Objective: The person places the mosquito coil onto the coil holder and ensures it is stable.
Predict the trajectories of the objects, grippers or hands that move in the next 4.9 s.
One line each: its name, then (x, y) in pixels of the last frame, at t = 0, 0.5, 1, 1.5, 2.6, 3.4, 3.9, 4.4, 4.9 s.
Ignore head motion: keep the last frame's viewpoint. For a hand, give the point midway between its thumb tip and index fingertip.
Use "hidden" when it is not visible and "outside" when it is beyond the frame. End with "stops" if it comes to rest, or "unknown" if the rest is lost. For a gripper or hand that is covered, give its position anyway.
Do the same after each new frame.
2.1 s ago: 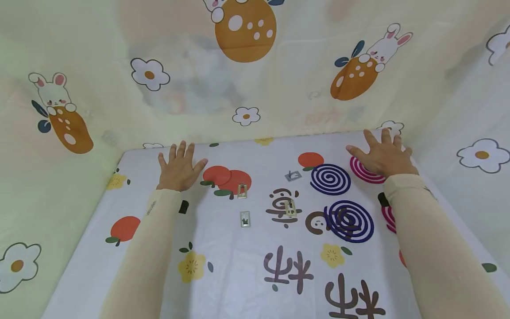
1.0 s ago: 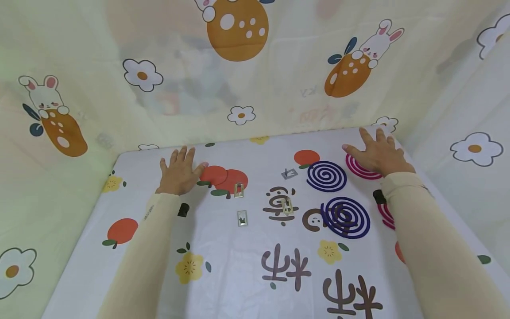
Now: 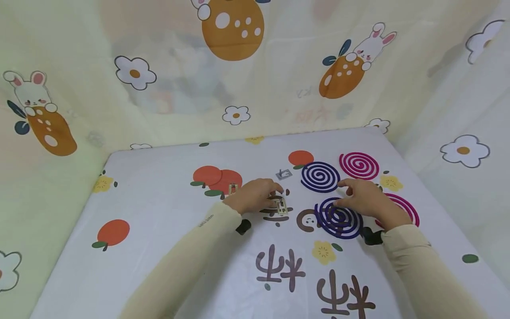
purple mosquito coil: (339, 218) (340, 218) (335, 221) (332, 222) (321, 218) (304, 216) (304, 215) (296, 214) (290, 214)
small metal coil holder: (282, 206) (283, 211) (287, 215) (286, 221) (285, 218) (287, 219) hidden hidden hidden
left hand: (287, 199) (293, 204) (292, 208) (292, 215) (287, 219) (287, 229) (287, 229) (288, 233) (292, 233)
right hand: (340, 193) (345, 206) (345, 210) (341, 211) (330, 203) (315, 201) (315, 200) (307, 198) (302, 200)

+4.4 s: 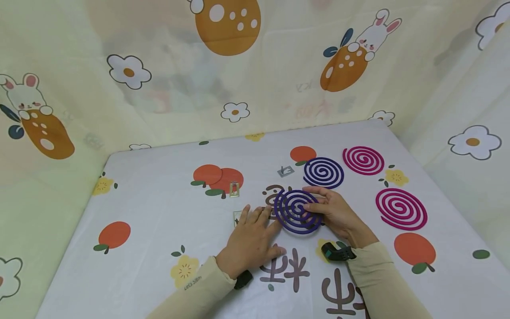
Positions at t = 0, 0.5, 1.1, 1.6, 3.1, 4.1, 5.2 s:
purple mosquito coil: (299, 212) (292, 212) (288, 214) stops
right hand: (310, 196) (304, 198) (301, 200) stops

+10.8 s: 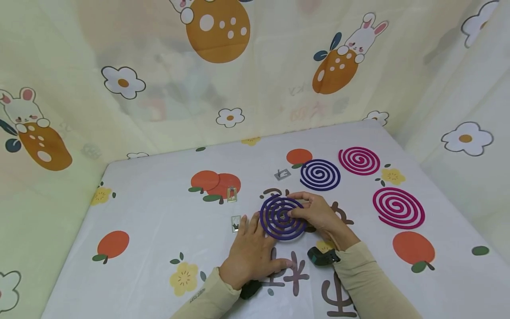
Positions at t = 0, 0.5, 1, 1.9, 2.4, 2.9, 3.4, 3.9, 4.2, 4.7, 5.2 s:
purple mosquito coil: (284, 218) (293, 216) (295, 216) (298, 215) (308, 216) (320, 215) (333, 216) (341, 214) stops
left hand: (294, 238) (281, 231) (294, 221) (297, 221) (307, 222) (319, 220) (329, 220) (335, 218) stops
right hand: (295, 204) (304, 203) (309, 208) (316, 214) (325, 214) (338, 214) (349, 215) (356, 214) (357, 213) stops

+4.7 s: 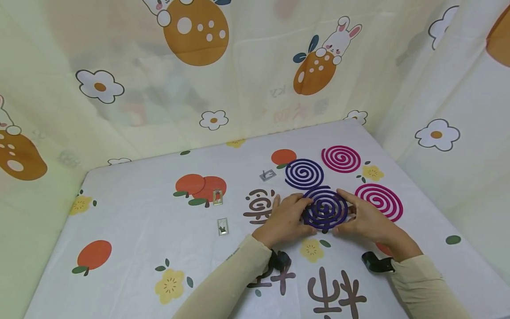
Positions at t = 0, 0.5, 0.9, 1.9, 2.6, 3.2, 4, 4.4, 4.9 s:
pink mosquito coil: (379, 203) (379, 203) (379, 203) (379, 203) (379, 203) (379, 203) (373, 212) (371, 217) (367, 242)
small metal coil holder: (223, 226) (223, 226) (223, 226) (223, 226) (223, 226) (223, 226) (227, 226) (237, 228) (244, 233)
left hand: (320, 213) (320, 213) (320, 212) (320, 212) (297, 198) (236, 214) (236, 231) (245, 232) (254, 232)
right hand: (339, 208) (339, 207) (339, 206) (339, 206) (365, 187) (377, 189) (384, 204) (384, 206) (376, 227)

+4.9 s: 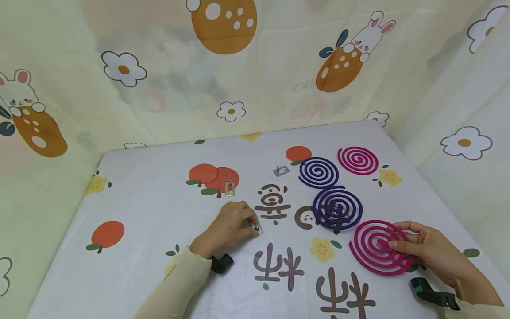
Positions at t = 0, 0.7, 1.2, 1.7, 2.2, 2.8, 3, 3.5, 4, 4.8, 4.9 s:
pink mosquito coil: (382, 247) (335, 251) (310, 245) (306, 245) (305, 246) (300, 245) (295, 242) (285, 228) (276, 218) stops
small metal coil holder: (256, 228) (265, 229) (269, 227) (272, 224) (273, 226) (272, 226) (272, 226) hidden hidden hidden hidden
left hand: (266, 228) (272, 226) (277, 226) (275, 227) (276, 222) (275, 235) (272, 233) (273, 238) unknown
right hand: (391, 233) (345, 233) (320, 227) (317, 226) (316, 227) (311, 226) (306, 224) (298, 214) (290, 206) stops

